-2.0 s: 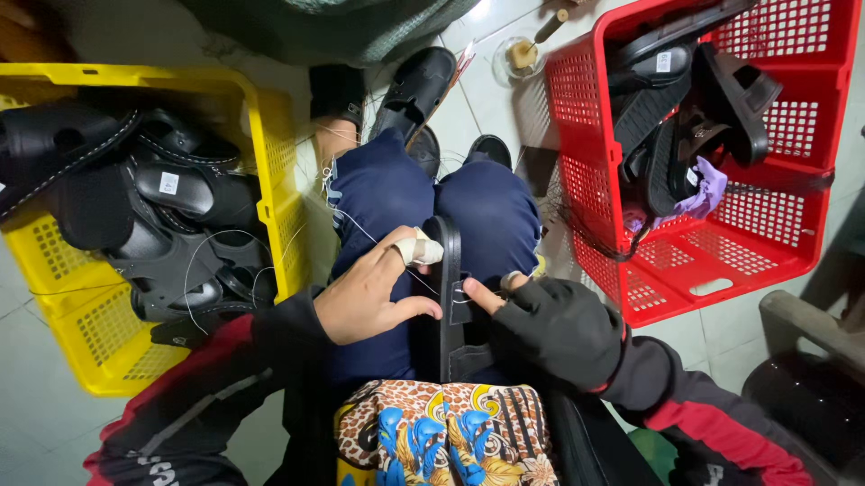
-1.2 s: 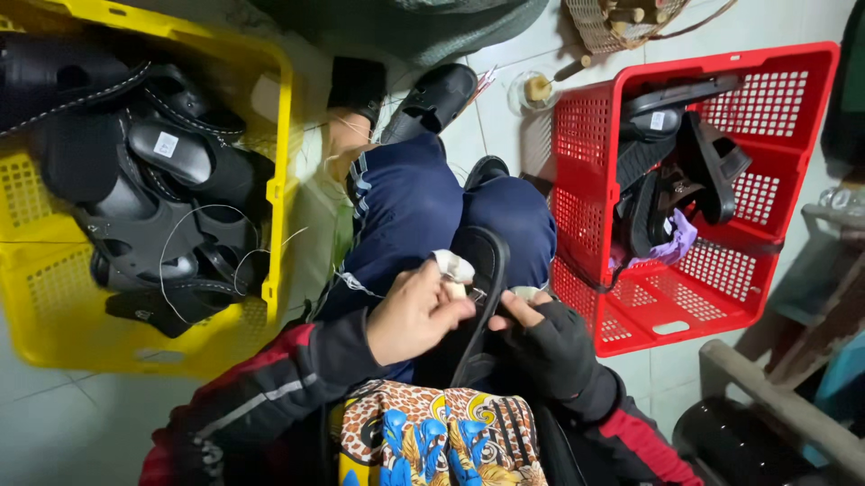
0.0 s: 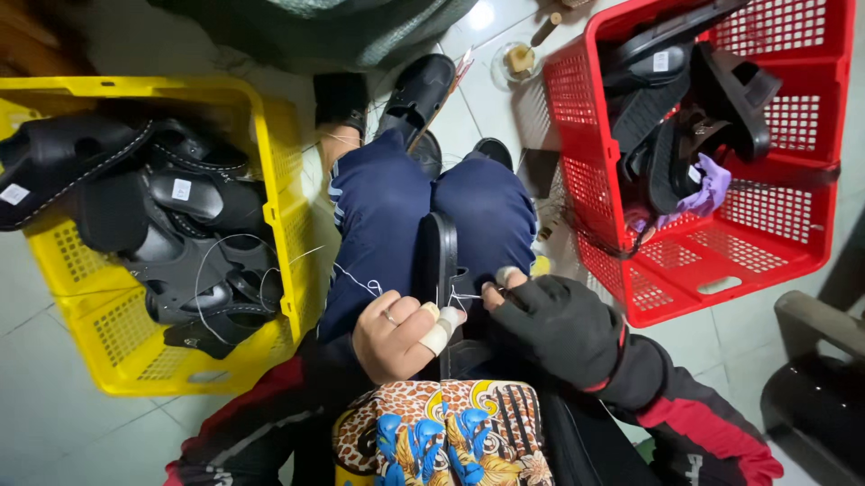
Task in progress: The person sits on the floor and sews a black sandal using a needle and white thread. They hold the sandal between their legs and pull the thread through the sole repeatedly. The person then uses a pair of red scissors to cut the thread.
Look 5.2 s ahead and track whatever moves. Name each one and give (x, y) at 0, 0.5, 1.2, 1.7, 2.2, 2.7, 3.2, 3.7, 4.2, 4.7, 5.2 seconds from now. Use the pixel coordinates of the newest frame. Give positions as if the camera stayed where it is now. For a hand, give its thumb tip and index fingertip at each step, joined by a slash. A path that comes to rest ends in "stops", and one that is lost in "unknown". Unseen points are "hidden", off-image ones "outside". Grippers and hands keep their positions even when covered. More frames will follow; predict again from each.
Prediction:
white thread: (457, 298) (459, 292) (412, 235) (413, 264) (432, 273) (457, 284) (480, 284) (479, 301) (461, 289) (428, 241) (413, 268)
sewing awl needle: (470, 297) (466, 292) (458, 285) (456, 284) (453, 284) (468, 302) (484, 322) (522, 311) (509, 299) (498, 288) (460, 286)
left hand: (457, 310)/(448, 323) (440, 309)/(403, 275) (362, 132)/(369, 146) (446, 295)/(431, 228) (416, 289)/(412, 263) (464, 298)/(454, 266) (457, 300)/(442, 303) (479, 322)/(447, 331) (450, 307)/(410, 279) (417, 182)/(425, 180) (437, 305)/(417, 210)
right hand: (496, 314)/(481, 288) (556, 270)/(552, 243) (479, 293)/(467, 265) (465, 283)/(449, 256) (467, 297)/(458, 265) (511, 295)/(473, 269) (500, 331)/(476, 293) (496, 320)/(482, 292) (586, 268)/(572, 245) (483, 296)/(472, 278) (455, 292)/(441, 283)

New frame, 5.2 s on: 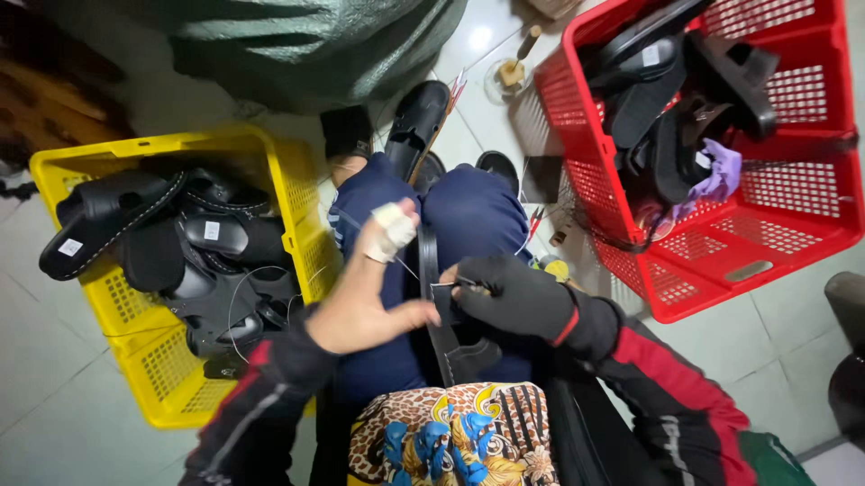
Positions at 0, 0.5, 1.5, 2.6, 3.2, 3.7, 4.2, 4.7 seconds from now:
black sandal: (441, 308) (448, 330) (448, 285) (448, 318) (465, 293) (458, 300) (451, 289) (458, 292)
white thread: (409, 270) (384, 317) (456, 288) (481, 338) (376, 270) (455, 295) (480, 309) (492, 292)
sewing awl needle: (459, 285) hidden hidden hidden (492, 282) (463, 286) (491, 299) (518, 312)
left hand: (436, 304)/(407, 216) (481, 361)/(426, 312) (454, 289)/(408, 273) (453, 329)/(442, 267) (472, 318)/(449, 283) (448, 303)/(439, 272) (466, 326)/(462, 325) (487, 325)/(478, 323)
right hand: (454, 291)/(441, 284) (473, 352)/(468, 336) (552, 261)/(561, 261) (496, 307)/(464, 287) (496, 296)/(497, 273) (490, 302)/(477, 287) (497, 332)/(486, 286) (491, 315)/(489, 311)

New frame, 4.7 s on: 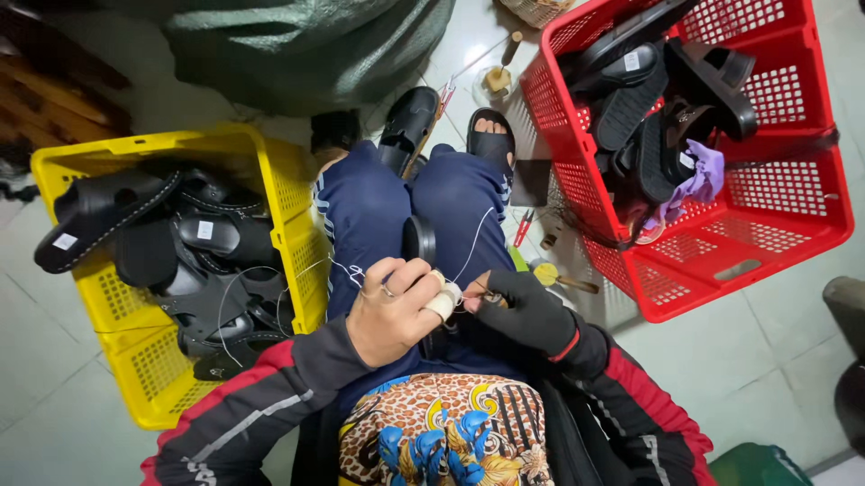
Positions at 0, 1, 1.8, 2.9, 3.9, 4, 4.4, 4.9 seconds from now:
black sandal: (424, 270) (425, 276) (417, 267) (421, 248) (410, 251) (410, 253) (412, 263) (414, 263)
white thread: (461, 274) (441, 274) (389, 223) (321, 261) (439, 259) (435, 261) (434, 267) (432, 268)
sewing awl needle: (489, 296) hidden (439, 268) hidden (480, 248) (468, 257) (459, 262) (443, 268)
left hand: (453, 303)/(445, 302) (428, 286)/(400, 235) (337, 134)/(363, 153) (405, 286)/(415, 288) (424, 276)/(415, 280) (429, 274)/(417, 278) (422, 305)/(410, 315) (417, 278)/(411, 290)
right hand: (462, 299)/(461, 295) (785, 310)/(791, 250) (443, 278)/(433, 252) (461, 278)/(461, 252) (511, 257)/(485, 246) (503, 265)/(484, 251) (471, 274)/(464, 255) (465, 278)/(450, 257)

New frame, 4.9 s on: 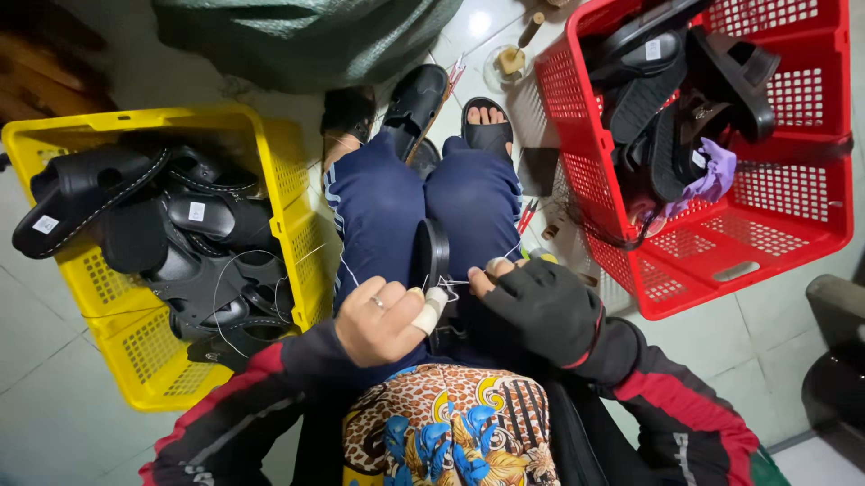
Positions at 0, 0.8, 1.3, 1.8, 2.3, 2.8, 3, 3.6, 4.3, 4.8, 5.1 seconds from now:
black sandal: (435, 281) (434, 270) (435, 277) (435, 278) (441, 283) (441, 260) (439, 276) (437, 268) stops
white thread: (453, 283) (452, 277) (446, 278) (392, 229) (422, 257) (331, 276) (441, 261) (448, 270) (452, 264) (399, 220) (422, 247)
sewing awl needle: (462, 282) (480, 296) (491, 305) (453, 264) (455, 260) (448, 258) (445, 257) (460, 269) (498, 288) (457, 249) (452, 242)
left hand: (439, 298)/(431, 308) (425, 300)/(423, 307) (404, 280)/(389, 299) (359, 159)/(332, 153) (442, 278)/(429, 233) (434, 289)/(430, 274) (435, 271)/(428, 236) (440, 290)/(432, 296) (411, 253)/(430, 278) (353, 166)/(344, 129) (438, 268)/(423, 225)
right hand: (485, 293)/(470, 271) (536, 265)/(542, 251) (476, 299)/(463, 281) (470, 278)/(458, 242) (489, 276)/(456, 242) (473, 279)/(473, 253) (465, 277)/(458, 252) (493, 283)/(463, 264) (484, 289)/(472, 281) (480, 263)/(461, 233) (494, 258)/(457, 230)

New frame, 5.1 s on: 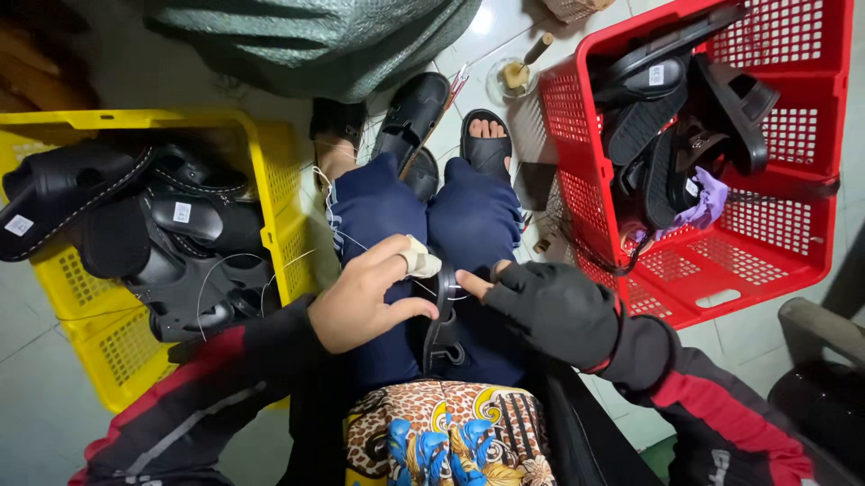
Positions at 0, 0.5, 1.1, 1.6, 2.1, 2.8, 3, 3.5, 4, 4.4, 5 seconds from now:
black sandal: (442, 313) (445, 292) (436, 322) (441, 332) (442, 325) (435, 328) (432, 332) (435, 337) (444, 346) (437, 357) (414, 325)
white thread: (426, 288) (443, 284) (462, 312) (437, 319) (439, 316) (458, 341) (460, 339) (453, 339) (409, 308) (423, 346) (307, 376)
sewing awl needle: (458, 288) (474, 294) (491, 301) (463, 313) (444, 313) (471, 343) (477, 348) (492, 361) (477, 333) (449, 336) (440, 335)
left hand: (441, 310)/(428, 264) (446, 342)/(443, 317) (421, 301)/(410, 275) (435, 331)/(425, 285) (439, 336)/(430, 280) (449, 351)/(432, 359) (441, 364)/(429, 373) (417, 345)/(397, 361) (370, 231)/(364, 221) (435, 369)/(431, 309) (449, 430)/(449, 397)
right hand: (499, 306)/(464, 277) (490, 313)/(480, 279) (521, 322)/(491, 288) (502, 337)/(465, 300) (477, 338)/(466, 300) (497, 364)/(468, 333) (497, 375)/(480, 344) (486, 364)/(469, 337) (488, 351)/(478, 322) (482, 352)/(460, 324) (473, 415)/(455, 375)

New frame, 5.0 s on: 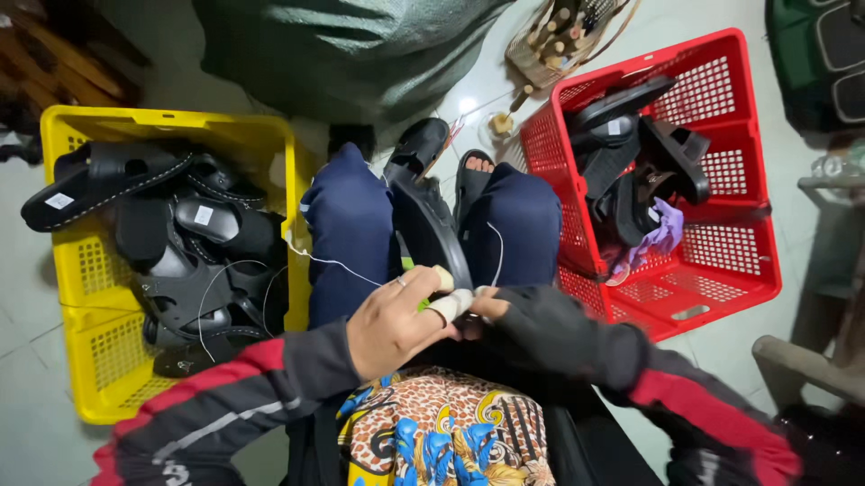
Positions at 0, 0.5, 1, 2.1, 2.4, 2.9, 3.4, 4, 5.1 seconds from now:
black sandal: (432, 250) (442, 275) (446, 279) (450, 279) (446, 280) (465, 263) (446, 261) (450, 260) (441, 261)
white thread: (345, 267) (436, 309) (443, 308) (462, 307) (460, 314) (446, 297) (426, 300) (435, 292) (367, 292)
sewing awl needle: (450, 282) (442, 293) (450, 302) (468, 306) (476, 314) (490, 327) (468, 310) (460, 291) hidden
left hand: (464, 327)/(465, 291) (439, 326)/(415, 323) (438, 321)/(427, 292) (457, 329)/(446, 331) (453, 340)/(440, 332) (407, 288)/(438, 291) (438, 308)/(397, 289) (450, 305)/(441, 269) (470, 308)/(455, 303)
right hand: (481, 340)/(466, 297) (459, 316)/(459, 282) (473, 315)/(470, 294) (486, 318)/(474, 298) (524, 317)/(515, 307) (476, 326)/(472, 315) (459, 312)/(460, 301) (493, 298)/(464, 281) (511, 321)/(489, 299)

